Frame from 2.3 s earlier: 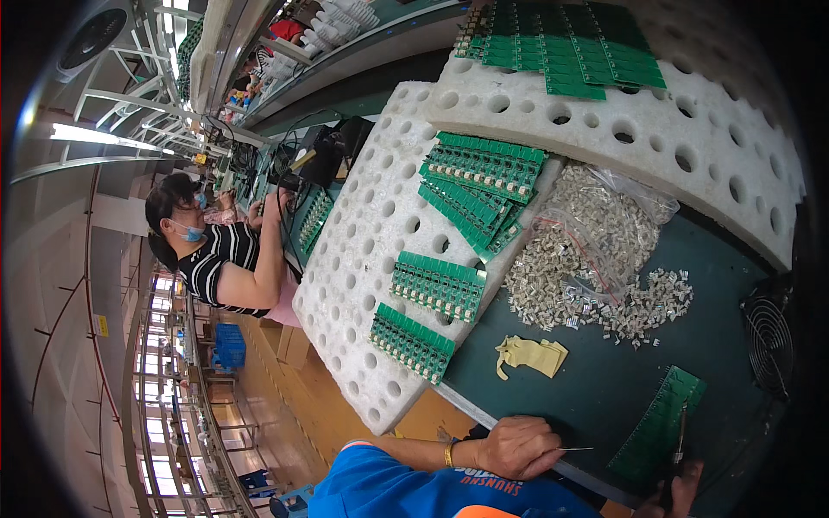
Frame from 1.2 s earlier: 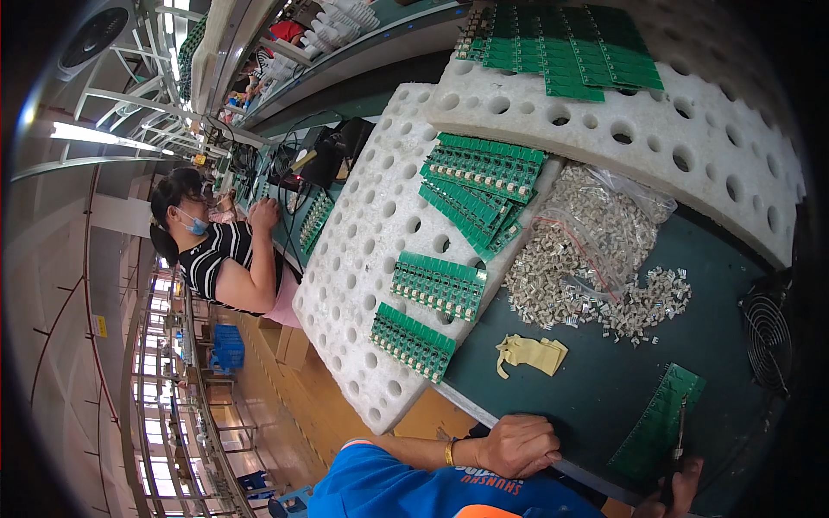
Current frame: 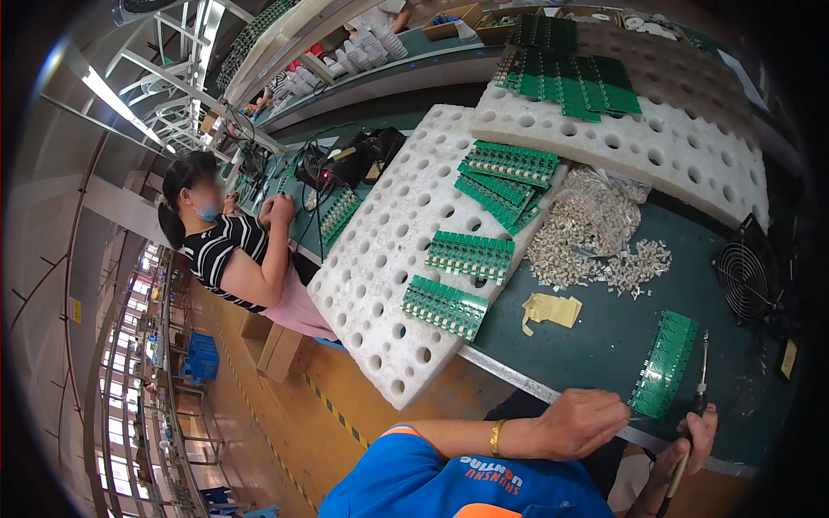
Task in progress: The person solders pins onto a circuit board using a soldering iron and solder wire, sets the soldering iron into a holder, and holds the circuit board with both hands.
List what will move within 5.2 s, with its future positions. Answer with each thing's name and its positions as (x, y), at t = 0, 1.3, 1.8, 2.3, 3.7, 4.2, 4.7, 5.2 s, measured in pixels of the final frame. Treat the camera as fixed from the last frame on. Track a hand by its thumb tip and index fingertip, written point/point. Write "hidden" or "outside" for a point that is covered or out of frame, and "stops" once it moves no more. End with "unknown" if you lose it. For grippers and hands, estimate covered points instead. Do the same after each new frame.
soldering iron with black and gold handle: (693, 425) (673, 448) (667, 435) (666, 431) (663, 430) (657, 431) (650, 438) (651, 437)
thin solder wire: hidden (593, 373) (614, 369) (619, 368) stops
left hand: (618, 420)/(615, 417) (577, 375)/(581, 371) (600, 371)/(606, 364) (604, 372)/(613, 365) (608, 374)/(616, 368) unknown
right hand: (684, 445)/(695, 413) (666, 476)/(675, 435) (657, 435)/(669, 424) (659, 422)/(669, 415) (657, 422)/(667, 415) (647, 428)/(660, 420) (634, 437)/(654, 424) (636, 437)/(656, 423)

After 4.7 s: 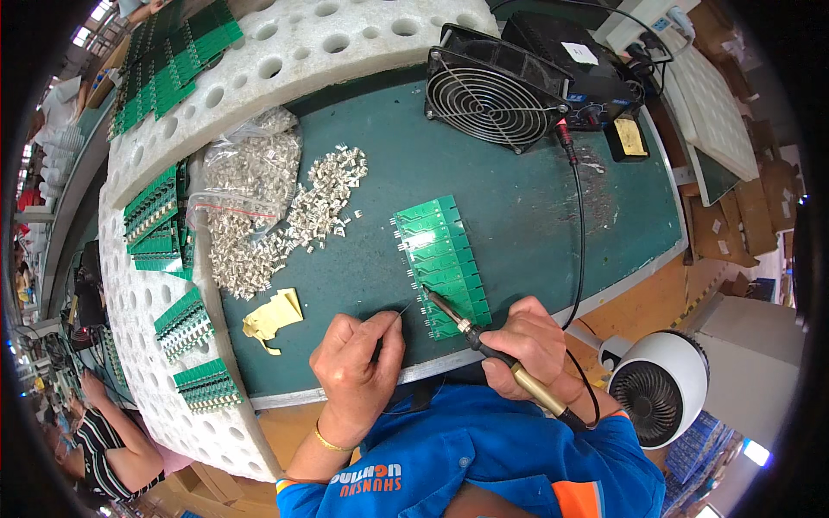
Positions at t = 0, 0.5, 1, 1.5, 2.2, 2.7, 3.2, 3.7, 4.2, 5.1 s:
soldering iron with black and gold handle: (495, 351) (494, 351) (491, 358) (501, 353) (500, 355) (500, 355) (499, 355) (496, 362) (494, 369) (503, 370)
right hand: (474, 362)/(486, 337) (475, 363)/(486, 335) (471, 370)/(482, 340) (481, 365)/(492, 339) (490, 355)/(492, 340) (490, 354)/(493, 338) (491, 355)/(492, 340) (483, 364)/(489, 349) (473, 382)/(486, 354) (482, 389)/(494, 356)

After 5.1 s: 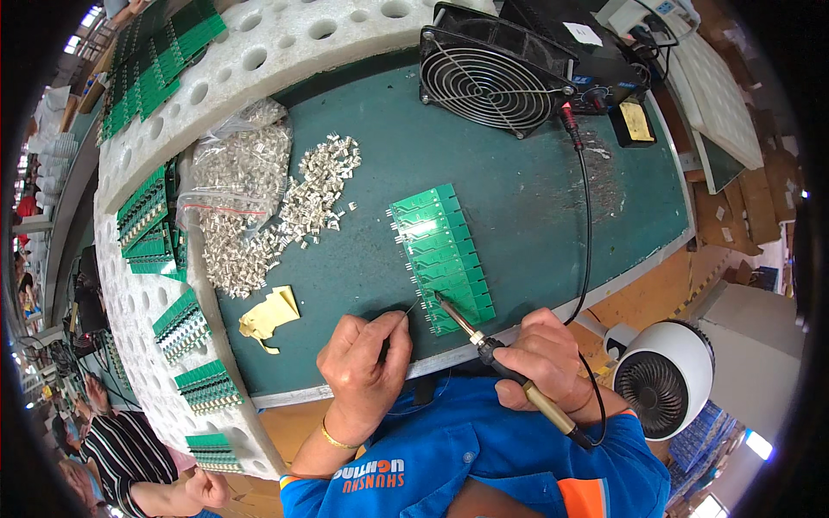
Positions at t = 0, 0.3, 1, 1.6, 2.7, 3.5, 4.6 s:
right hand: (485, 386)/(497, 353) (488, 380)/(499, 344) (483, 377)/(494, 348) (492, 368)/(499, 343) (495, 369)/(498, 352) (491, 379)/(499, 351) (490, 370)/(496, 351)

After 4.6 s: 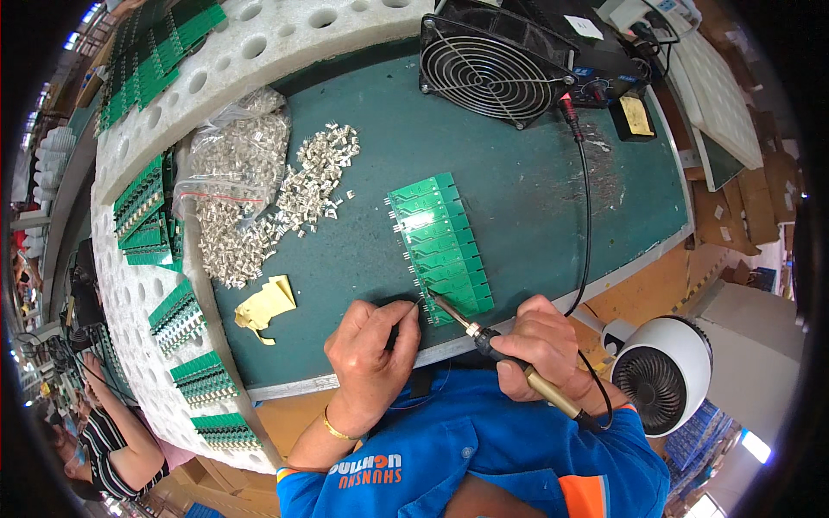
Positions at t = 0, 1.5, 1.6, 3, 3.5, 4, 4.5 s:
thin solder wire: (418, 302) (423, 302) (422, 302) (395, 318) (407, 319) (413, 317) (417, 316)
left hand: (409, 311)/(408, 307) (411, 310)/(411, 306) (410, 310)/(411, 306) (394, 319)/(387, 323) (406, 322)/(398, 326) (407, 322)/(402, 324) (409, 322)/(405, 324)
right hand: (489, 362)/(495, 342) (478, 381)/(494, 351) (479, 381)/(494, 351) (502, 361)/(511, 338) (495, 368)/(504, 351) stops

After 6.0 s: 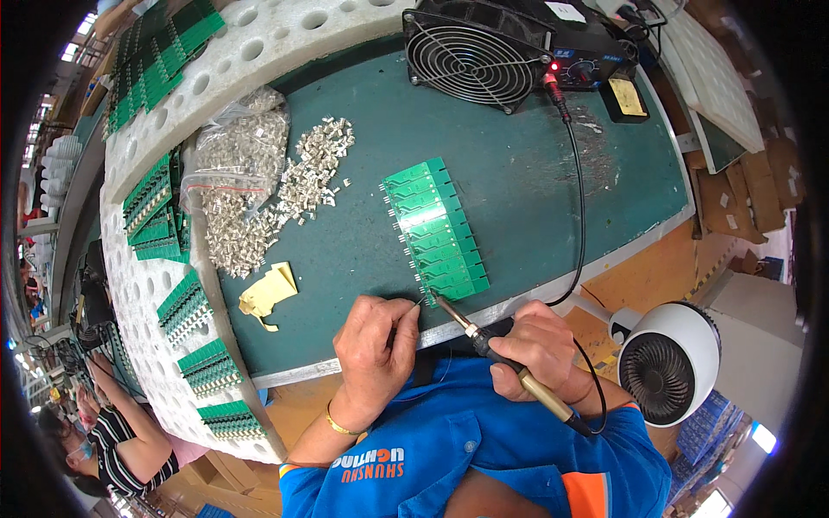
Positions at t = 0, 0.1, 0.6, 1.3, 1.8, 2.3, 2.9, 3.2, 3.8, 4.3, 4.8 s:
soldering iron with black and gold handle: (501, 357) (501, 357) (503, 357) (508, 344) (510, 341) (508, 347) (507, 353) (501, 358) (496, 366) (504, 356) (506, 361)
thin solder wire: (421, 300) (421, 300) (419, 299) (420, 294) (421, 294) (421, 295) (423, 301) (423, 298) (423, 297) (400, 308) (396, 310)
left hand: (412, 309)/(408, 309) (412, 308)/(409, 308) (409, 309)/(405, 309) (409, 301)/(407, 302) (411, 302)/(407, 302) (411, 303)/(409, 302) (413, 308)/(410, 308) (415, 305)/(412, 304) (414, 303)/(410, 303) (402, 310)/(394, 312) (397, 310)/(390, 313)
right hand: (484, 363)/(492, 343) (484, 365)/(493, 344) (487, 363)/(495, 343) (494, 347)/(499, 332) (497, 340)/(501, 329) unknown

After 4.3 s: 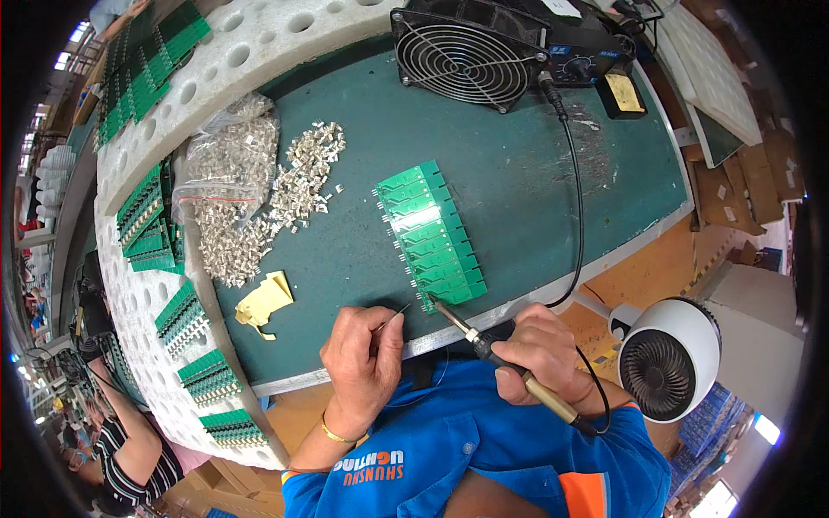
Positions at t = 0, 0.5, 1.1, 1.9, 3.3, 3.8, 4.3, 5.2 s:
thin solder wire: (396, 315) (393, 316) (417, 312) (420, 308) (426, 312) stops
left hand: (398, 316)/(391, 319) (394, 317)/(386, 320) (408, 319)/(406, 317) (409, 318)/(409, 315) (416, 322)/(416, 320) stops
right hand: (488, 367)/(495, 347) (490, 366)/(496, 354) (502, 360)/(504, 350) (499, 350)/(503, 345) (496, 363)/(499, 352) (494, 370)/(500, 354) (487, 384)/(498, 358) (488, 383)/(498, 360)

